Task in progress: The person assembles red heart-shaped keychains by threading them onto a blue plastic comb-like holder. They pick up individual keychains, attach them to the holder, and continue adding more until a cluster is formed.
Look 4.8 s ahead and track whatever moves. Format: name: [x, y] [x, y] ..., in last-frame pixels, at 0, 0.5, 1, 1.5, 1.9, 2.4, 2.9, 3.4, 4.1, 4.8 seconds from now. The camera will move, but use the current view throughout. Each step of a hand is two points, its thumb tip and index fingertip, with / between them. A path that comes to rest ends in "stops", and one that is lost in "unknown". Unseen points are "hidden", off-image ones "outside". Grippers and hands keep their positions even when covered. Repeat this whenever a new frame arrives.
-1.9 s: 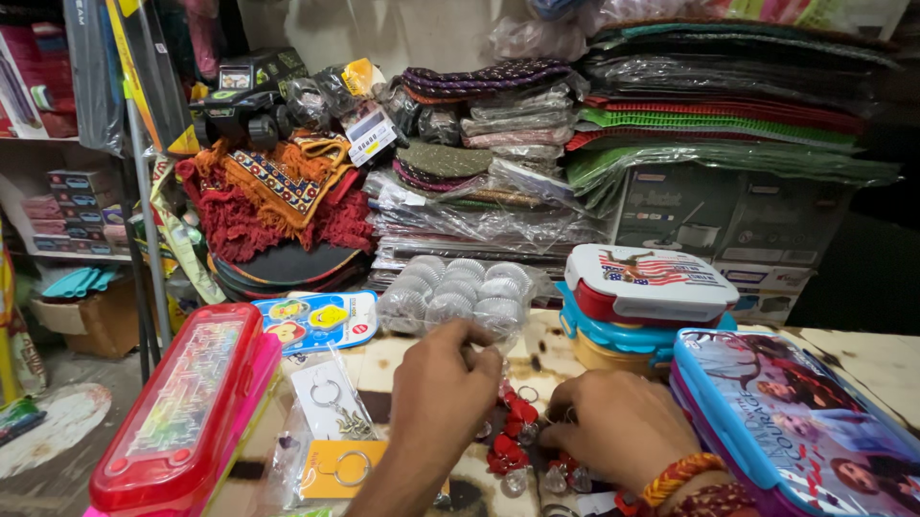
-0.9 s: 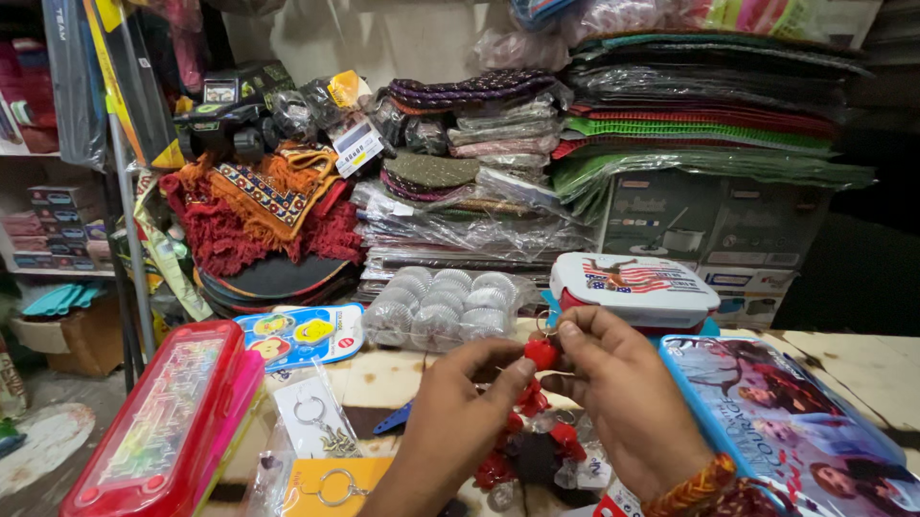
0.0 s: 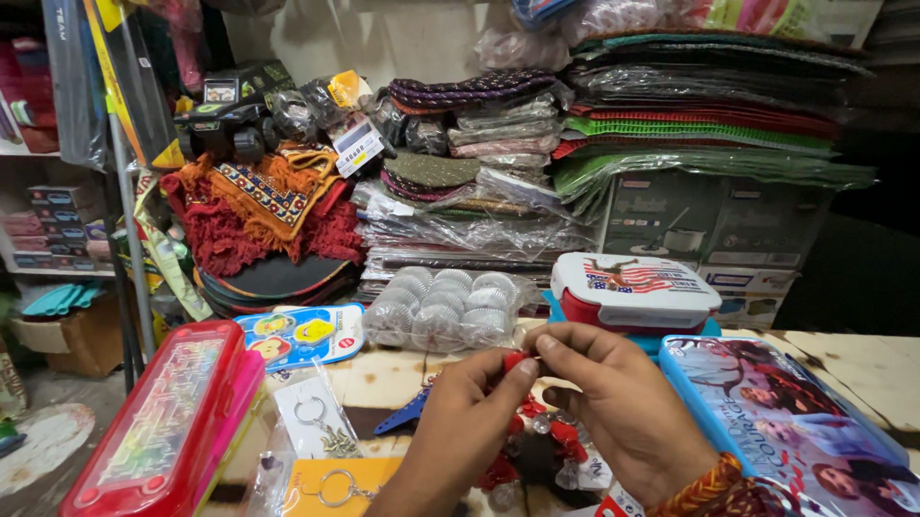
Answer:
red heart keychain: [519, 373] [523, 375] [568, 352] [564, 354] [551, 362] [515, 359] [504, 372] [471, 362] [469, 377] hidden
red heart keychain: [568, 442] [568, 442] [568, 442] [568, 442] [568, 442] [568, 442] [568, 442] [568, 442] [561, 440] [540, 376]
left hand: [532, 366]/[542, 377] [537, 379]/[543, 386] [565, 423]/[578, 404] [540, 411]/[552, 398] [512, 357]/[527, 373] [512, 365]/[525, 358] [492, 331]/[501, 376] [487, 351]/[490, 368] [499, 354]/[476, 329] [526, 376]/[522, 354]
right hand: [549, 341]/[531, 342] [536, 349]/[510, 353] [601, 307]/[576, 300] [588, 310]/[557, 305] [557, 332]/[539, 314] [531, 353]/[506, 320] [530, 350]/[507, 336] [572, 383]/[573, 378] [563, 435]/[573, 424] [555, 359]/[536, 347]

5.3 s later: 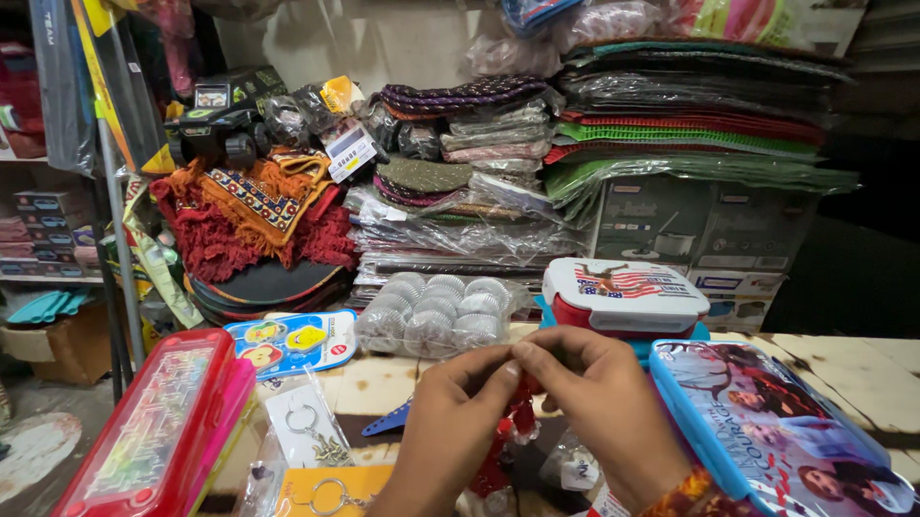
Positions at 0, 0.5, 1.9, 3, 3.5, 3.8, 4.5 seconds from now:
red heart keychain: [523, 393] [549, 390] [543, 377] [554, 387] [513, 379] [486, 375] [477, 396]
left hand: [516, 367]/[527, 356] [540, 391]/[545, 377] [533, 386]/[559, 406] [543, 407]/[554, 391] [521, 372]/[530, 374] [486, 350]/[489, 376] [471, 351]/[463, 372]
right hand: [526, 351]/[515, 355] [545, 331]/[519, 338] [562, 327]/[531, 336] [571, 325]/[545, 326] [528, 342]/[506, 341] [528, 360]/[523, 357] [529, 361]/[526, 348]

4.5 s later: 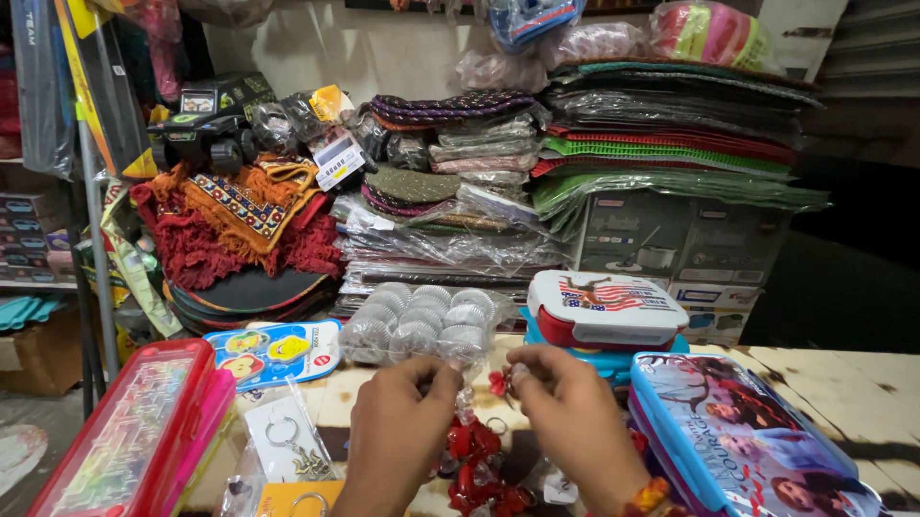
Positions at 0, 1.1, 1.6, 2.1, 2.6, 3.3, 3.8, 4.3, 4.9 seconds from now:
blue plastic comb-like keychain holder: [388, 427] [388, 427] [388, 427] [388, 427] [388, 427] [404, 416] [412, 411] [447, 382] [457, 396]
red heart keychain: [502, 383] [502, 385] [486, 403] [502, 408] [517, 403] [558, 389] [540, 401] [532, 412] [532, 395]
left hand: [458, 363]/[449, 384] [469, 369]/[476, 356] [478, 370]/[492, 356] [495, 381]/[491, 344] [522, 412]/[526, 394] [434, 351]/[436, 364] [394, 427]/[378, 425] [453, 382]/[443, 340] [471, 396]/[485, 345]
right hand: [515, 373]/[512, 360] [532, 347]/[511, 361] [502, 384]/[480, 358] [513, 372]/[498, 375] [532, 358]/[516, 364] [562, 337]/[552, 350] [523, 353]/[517, 362] [510, 358]/[506, 372] [490, 376]/[486, 364]

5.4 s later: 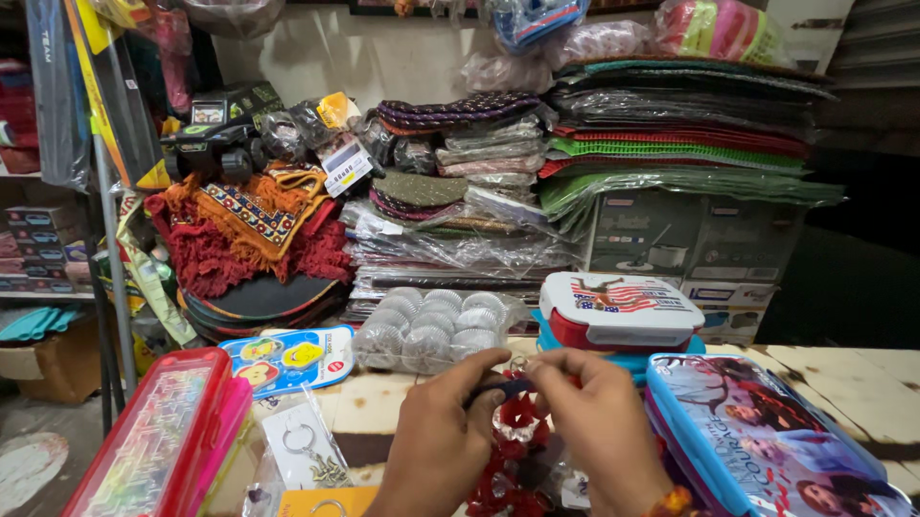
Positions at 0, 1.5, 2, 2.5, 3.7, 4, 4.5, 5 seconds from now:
blue plastic comb-like keychain holder: [500, 388] [483, 370] [490, 366] [480, 352] [481, 354] [488, 353] [491, 355] [494, 364]
red heart keychain: [561, 388] [560, 382] [565, 379] [581, 375] [512, 420] [507, 413] [514, 398] [517, 405]
left hand: [496, 394]/[503, 350] [489, 384]/[494, 368] [485, 377]/[482, 365] [472, 363]/[479, 366] [472, 359]/[479, 356] [479, 368]/[488, 364] [481, 371]/[490, 367] [480, 374]/[490, 378]
right hand: [534, 363]/[530, 366] [528, 373]/[523, 363] [525, 375]/[535, 343] [552, 361]/[536, 356] [506, 386]/[496, 389] [509, 380]/[499, 377] [510, 373]/[509, 373] [512, 374]/[528, 369]

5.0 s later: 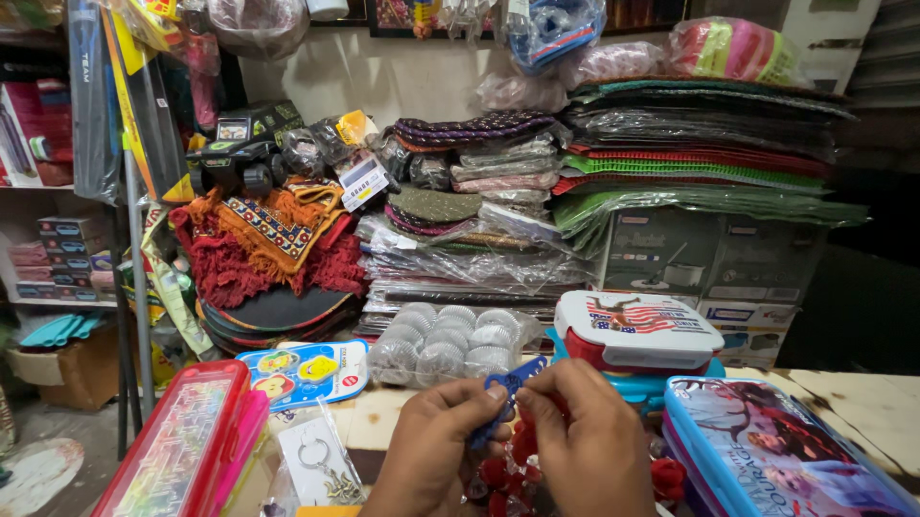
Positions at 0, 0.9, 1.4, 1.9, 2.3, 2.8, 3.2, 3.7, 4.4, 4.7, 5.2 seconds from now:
blue plastic comb-like keychain holder: [512, 385] [511, 370] [456, 331] [477, 363] [490, 383] [500, 381] [509, 377] [509, 375] [511, 377] [515, 375] [503, 364]
red heart keychain: [532, 425] [511, 429] hidden hidden hidden hidden hidden hidden hidden hidden hidden
red heart keychain: hidden hidden hidden hidden [545, 439] [569, 445] [548, 450] [535, 450] [541, 448] [532, 444] [511, 419]
left hand: [494, 391]/[504, 395] [495, 387]/[501, 386] [442, 350]/[446, 344] [461, 370]/[468, 376] [463, 380]/[473, 380] [486, 394]/[499, 384] [484, 389]/[490, 380] [486, 384]/[490, 377] [489, 388]/[496, 385] [489, 389]/[498, 384] [478, 378]/[482, 371]
right hand: [527, 393]/[543, 389] [521, 398]/[526, 383] [540, 412]/[543, 399] [557, 479]/[549, 462] [524, 416]/[538, 433] [542, 381]/[530, 400] [527, 399]/[514, 404] [521, 402]/[508, 407] [523, 406]/[512, 410] [521, 403]/[512, 401] [543, 384]/[529, 395]

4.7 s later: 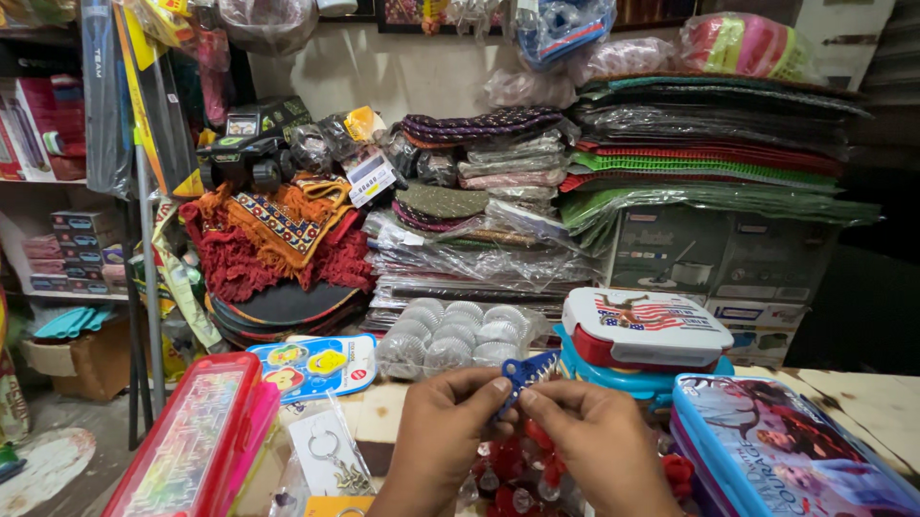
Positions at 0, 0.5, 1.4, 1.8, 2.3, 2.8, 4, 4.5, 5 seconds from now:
blue plastic comb-like keychain holder: [526, 373] [514, 362] [467, 336] [469, 338] [496, 363] [506, 372] stops
red heart keychain: [542, 442] [522, 417] hidden hidden hidden hidden hidden hidden hidden
red heart keychain: hidden hidden [514, 480] [525, 456] [526, 427] [524, 405] [549, 428] [530, 433] [512, 424]
left hand: [500, 386]/[508, 382] [489, 376]/[493, 369] [445, 352]/[445, 344] [445, 357]/[447, 343] [472, 373]/[476, 364] [481, 384]/[484, 375] stops
right hand: [531, 401]/[523, 399] [554, 382]/[539, 394] [517, 500]/[516, 476] [544, 397]/[528, 391] [565, 384]/[538, 384] [535, 409]/[520, 372] [516, 415]/[516, 406] [508, 431]/[512, 403] [545, 384]/[531, 388]

